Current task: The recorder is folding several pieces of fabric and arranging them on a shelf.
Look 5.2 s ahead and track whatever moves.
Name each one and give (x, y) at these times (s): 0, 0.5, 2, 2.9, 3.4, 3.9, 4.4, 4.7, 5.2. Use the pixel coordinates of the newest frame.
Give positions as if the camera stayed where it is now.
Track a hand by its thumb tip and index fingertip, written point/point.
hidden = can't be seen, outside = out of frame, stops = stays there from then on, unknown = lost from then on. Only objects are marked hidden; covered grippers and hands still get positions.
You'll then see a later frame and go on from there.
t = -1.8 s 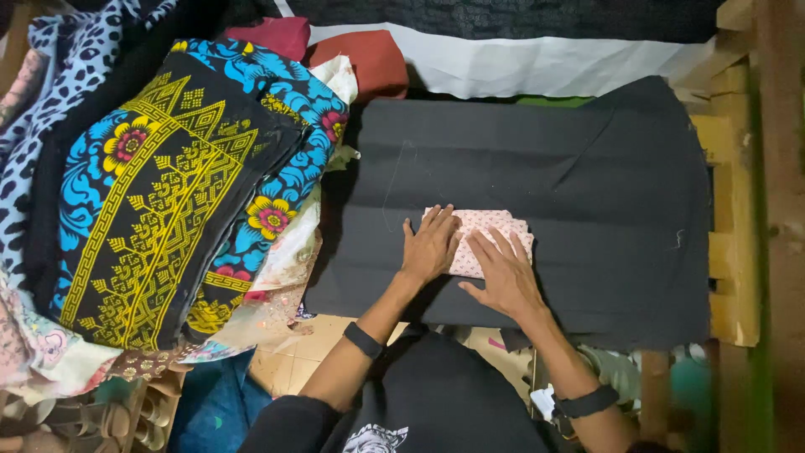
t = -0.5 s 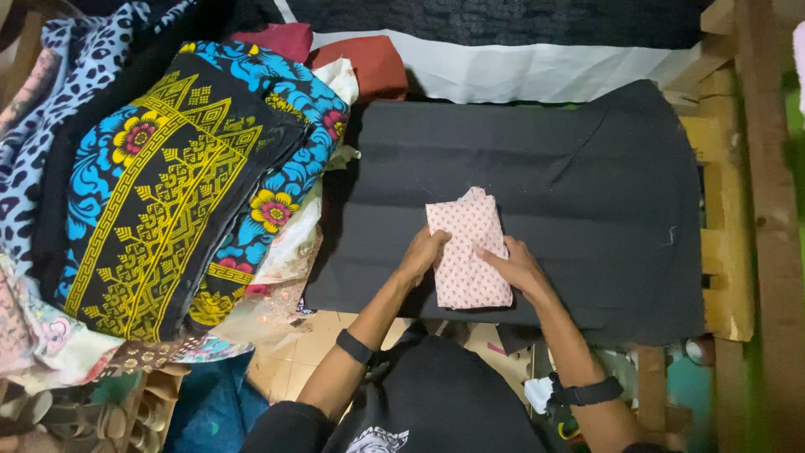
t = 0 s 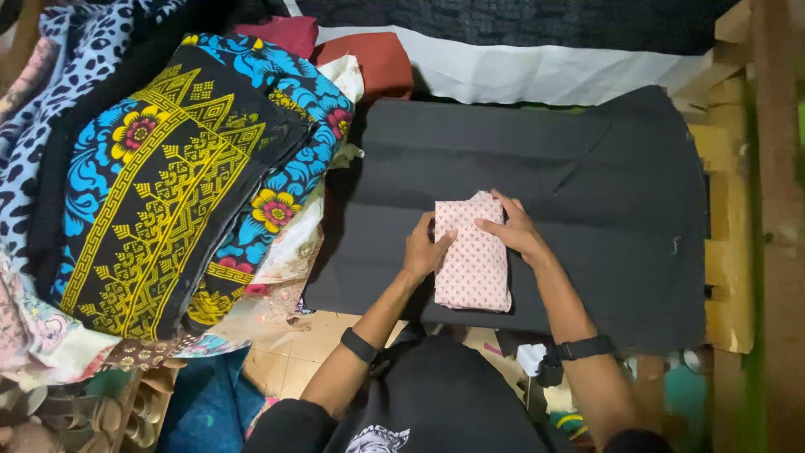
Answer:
pale pink cloth with small dotted print: (472, 252) (475, 253) (471, 239) (562, 194) outside hidden hidden hidden outside
left hand: (454, 232)/(442, 217) (466, 236)/(445, 213) (429, 231)/(420, 222) (521, 198)/(518, 155) outside unknown
right hand: (477, 221)/(493, 192) (494, 219)/(499, 217) (508, 249)/(518, 211) (632, 230)/(675, 184) outside unknown

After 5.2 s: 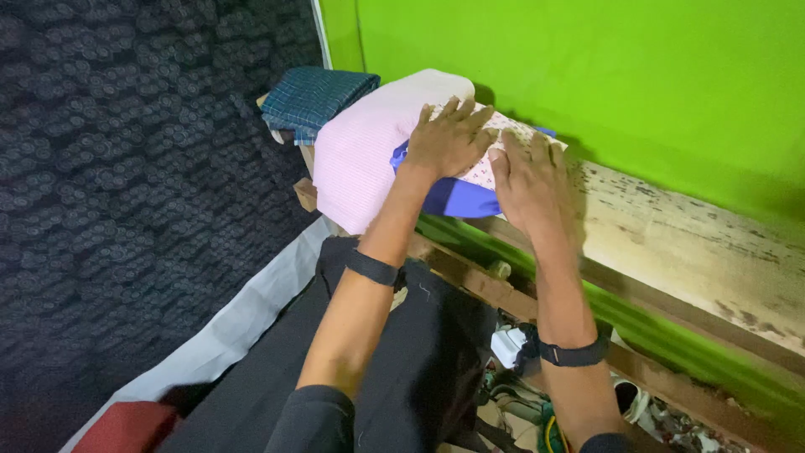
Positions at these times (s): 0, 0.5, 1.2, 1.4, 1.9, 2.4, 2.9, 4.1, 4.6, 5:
pale pink cloth with small dotted print: (496, 145) (463, 167) (463, 167) (463, 167) hidden hidden hidden hidden hidden hidden
left hand: (487, 137)/(485, 109) (480, 135)/(468, 102) (402, 208)/(397, 164) (339, 347)/(330, 299) outside unknown
right hand: (496, 152)/(508, 131) (491, 160)/(519, 136) (470, 236)/(513, 186) (418, 351)/(439, 299) outside outside unknown

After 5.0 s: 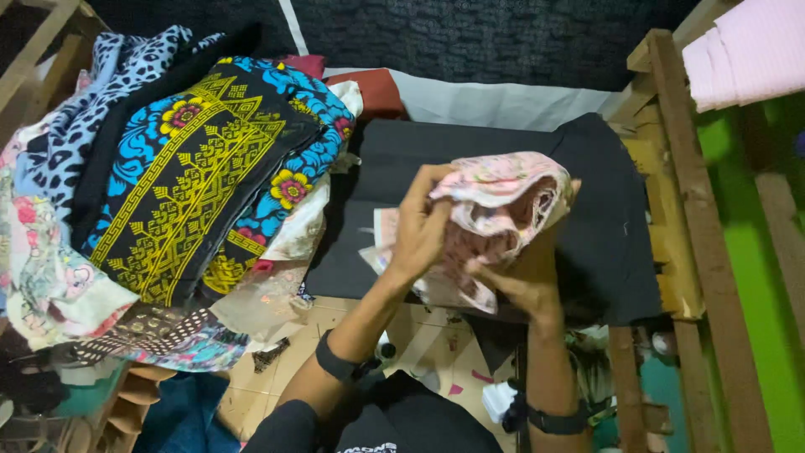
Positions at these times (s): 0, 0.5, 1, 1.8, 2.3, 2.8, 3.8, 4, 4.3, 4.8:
pink floral fabric with frayed edge: (491, 220) (547, 103) (484, 150) (471, 130) (535, 38) (443, 92) (438, 107) (433, 133) (456, 109) (519, 62)
left hand: (447, 195)/(458, 178) (508, 69)/(516, 36) (486, 146)/(438, 100) (420, 95)/(418, 82) (484, 23)/(491, 12) outside outside outside outside (507, 137)/(519, 124)
right hand: (477, 266)/(544, 193) (567, 143)/(587, 122) (532, 118)/(528, 111) (538, 143)/(532, 146) (553, 48)/(546, 29) (588, 127)/(577, 123) (526, 129)/(531, 117) (550, 117)/(545, 111) (518, 115)/(507, 132) (545, 151)/(525, 145)

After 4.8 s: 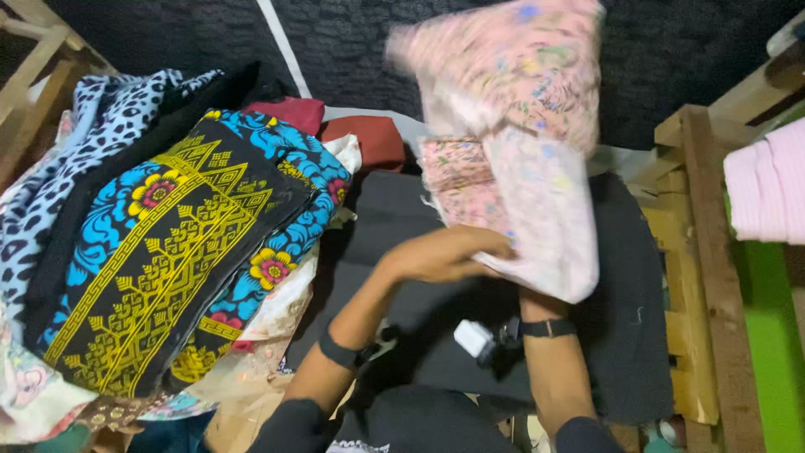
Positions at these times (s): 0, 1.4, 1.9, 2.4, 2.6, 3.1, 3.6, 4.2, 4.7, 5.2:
pink floral fabric with frayed edge: (516, 138) (484, 142) (462, 140) (557, 151) (542, 121) (489, 118) (460, 124) (478, 110) (478, 206) (455, 193)
left hand: (488, 274)/(503, 259) (467, 149)/(466, 124) (469, 111)/(458, 77) (445, 116)/(438, 87) (431, 137)/(426, 112) (412, 136)/(410, 114) (467, 71)/(465, 46) (417, 91)/(411, 75) (404, 206)/(419, 206) (398, 197)/(407, 192)
right hand: (539, 243)/(518, 231) (567, 178)/(553, 170) (603, 190)/(594, 163) (593, 201)/(573, 171) (588, 195)/(568, 170) (578, 189)/(559, 176) (562, 182)/(550, 183) (644, 187)/(634, 182) (536, 186)/(534, 177) (570, 164)/(578, 144)

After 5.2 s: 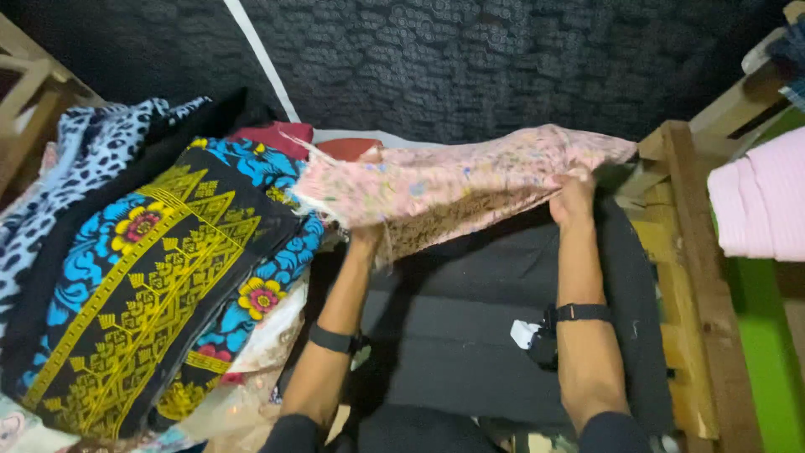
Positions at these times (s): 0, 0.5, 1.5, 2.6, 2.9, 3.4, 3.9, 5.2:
pink floral fabric with frayed edge: (453, 186) (464, 144) (510, 176) (469, 310) (460, 348) (459, 342) (456, 321) (470, 295)
left hand: (394, 193)/(403, 187) (365, 197)/(370, 187) (421, 141)/(407, 116) (362, 372)/(362, 356) (331, 427)/(341, 410) outside/(337, 434) (389, 341)/(379, 334) (369, 258)/(364, 259)
right hand: (569, 153)/(577, 132) (640, 130)/(657, 110) (636, 157)/(625, 140) (545, 364)/(550, 358) (559, 411)/(568, 409) (540, 440)/(572, 428) (519, 358)/(530, 347) (573, 287)/(574, 279)

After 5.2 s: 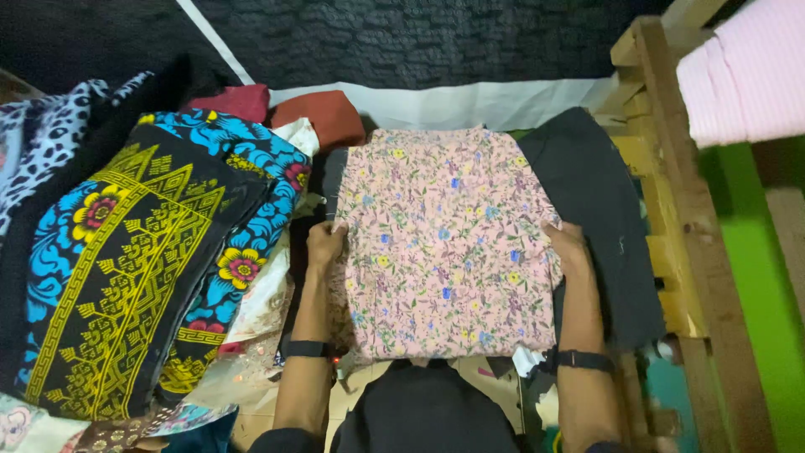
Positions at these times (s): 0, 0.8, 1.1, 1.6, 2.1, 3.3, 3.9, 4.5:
pink floral fabric with frayed edge: (447, 245) (456, 184) (473, 77) (452, 188) (452, 206) (444, 263) (449, 258) (435, 220)
left hand: (342, 224)/(339, 226) (326, 115)/(325, 122) (269, 40)/(278, 60) (347, 216)/(346, 223) (334, 248)/(337, 262) (327, 315)/(308, 315) (380, 236)/(376, 236) (523, 181)/(532, 163)
right hand: (546, 223)/(546, 216) (600, 128)/(611, 116) (692, 79)/(704, 63) (564, 224)/(563, 223) (568, 257)/(573, 265) (562, 325)/(585, 318) (491, 247)/(494, 235) (544, 196)/(559, 183)

